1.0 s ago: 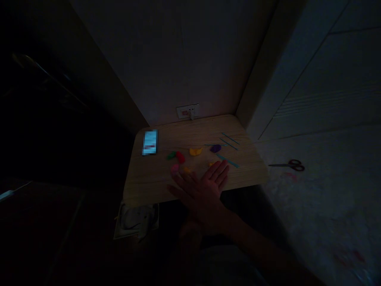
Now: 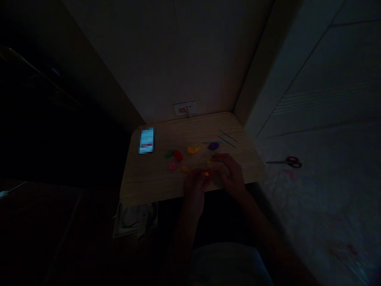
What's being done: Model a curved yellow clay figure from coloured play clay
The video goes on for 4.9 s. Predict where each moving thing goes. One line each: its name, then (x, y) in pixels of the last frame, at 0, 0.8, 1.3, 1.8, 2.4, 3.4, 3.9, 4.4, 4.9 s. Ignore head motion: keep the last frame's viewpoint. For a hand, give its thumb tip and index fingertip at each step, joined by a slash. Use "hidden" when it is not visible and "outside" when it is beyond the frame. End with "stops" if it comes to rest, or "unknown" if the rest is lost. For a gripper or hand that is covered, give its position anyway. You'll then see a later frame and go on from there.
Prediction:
small yellow clay ball: (206, 174) (220, 167) (216, 167) (214, 166) (210, 174) hidden hidden hidden (203, 173)
left hand: (206, 173)/(203, 171) (201, 172)/(204, 171) (201, 174)/(203, 175) (201, 172)/(202, 173) (211, 175)/(214, 170) (186, 169)/(208, 161) (189, 174)/(216, 165) unknown
right hand: (214, 167)/(210, 162) (215, 167)/(215, 171) (217, 166)/(209, 163) (214, 167)/(209, 166) (212, 169)/(210, 182) (189, 204)/(189, 165) (190, 198)/(190, 163) (184, 208)/(183, 166) (207, 179)/(204, 172)

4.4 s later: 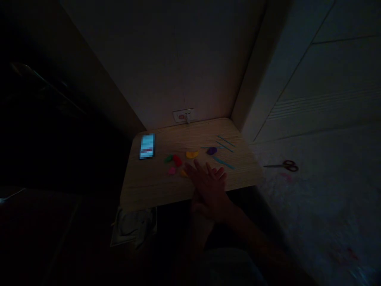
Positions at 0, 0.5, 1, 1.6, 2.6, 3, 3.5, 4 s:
small yellow clay ball: hidden (202, 177) (207, 181) (213, 166) (208, 165) (206, 167) stops
right hand: (183, 212)/(183, 171) (206, 183)/(203, 177) (210, 181)/(207, 180) (213, 167)/(213, 166) (208, 166)/(208, 163) (207, 168)/(206, 166) stops

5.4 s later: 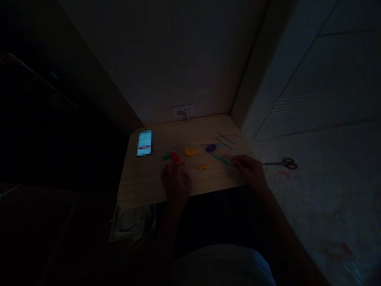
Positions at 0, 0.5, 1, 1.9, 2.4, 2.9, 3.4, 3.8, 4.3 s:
yellow clay lump: (181, 165) (181, 165) (181, 165) (185, 170) (187, 173) (194, 176) (199, 181) (216, 170) (199, 179)
left hand: (186, 171)/(185, 164) (182, 171)/(177, 161) (183, 172)/(182, 168) (178, 169)/(181, 167) (186, 173)/(182, 174) (190, 176)/(187, 174) (198, 179)/(195, 179) stops
right hand: (233, 160)/(232, 162) (234, 172)/(231, 172) (230, 173)/(225, 173) (187, 165)/(179, 165) (195, 165)/(186, 163) (192, 180)/(191, 174) (199, 181)/(194, 181) (211, 172)/(210, 170) (200, 181)/(197, 175)

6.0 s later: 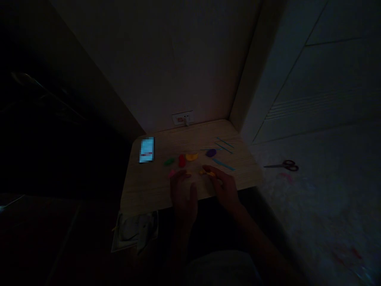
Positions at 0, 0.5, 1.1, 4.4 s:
yellow clay lump: (212, 174) (203, 182) hidden hidden
left hand: (194, 182)/(192, 176) (203, 181)/(199, 179) (197, 190)/(214, 181) unknown
right hand: (208, 175)/(202, 167) (203, 184)/(197, 169) (198, 187)/(198, 159) (178, 222)/(175, 177)

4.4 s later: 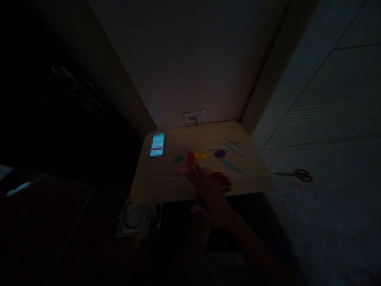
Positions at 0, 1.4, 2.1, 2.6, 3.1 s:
right hand: (186, 214)/(185, 172) (215, 179)/(211, 176) (224, 176)/(218, 181) (217, 186)/(215, 175) (214, 186)/(210, 179)

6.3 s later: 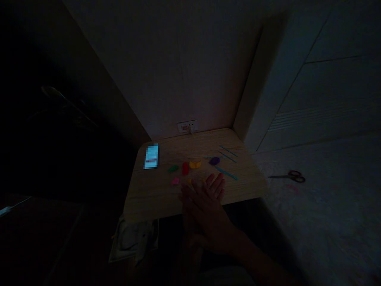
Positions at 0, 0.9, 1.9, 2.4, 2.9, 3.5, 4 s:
yellow clay lump: hidden (218, 200) hidden hidden hidden (209, 200) (210, 199)
left hand: (186, 189)/(194, 175) (213, 195)/(218, 187) (188, 192)/(198, 178) (197, 190)/(220, 179) (203, 193)/(222, 185) (194, 187)/(211, 181) (194, 189)/(207, 181)
right hand: (181, 245)/(179, 196) (220, 180)/(214, 171) (186, 222)/(187, 184) (189, 214)/(195, 172) (190, 205)/(195, 176) (211, 203)/(207, 198) (211, 201)/(209, 197)

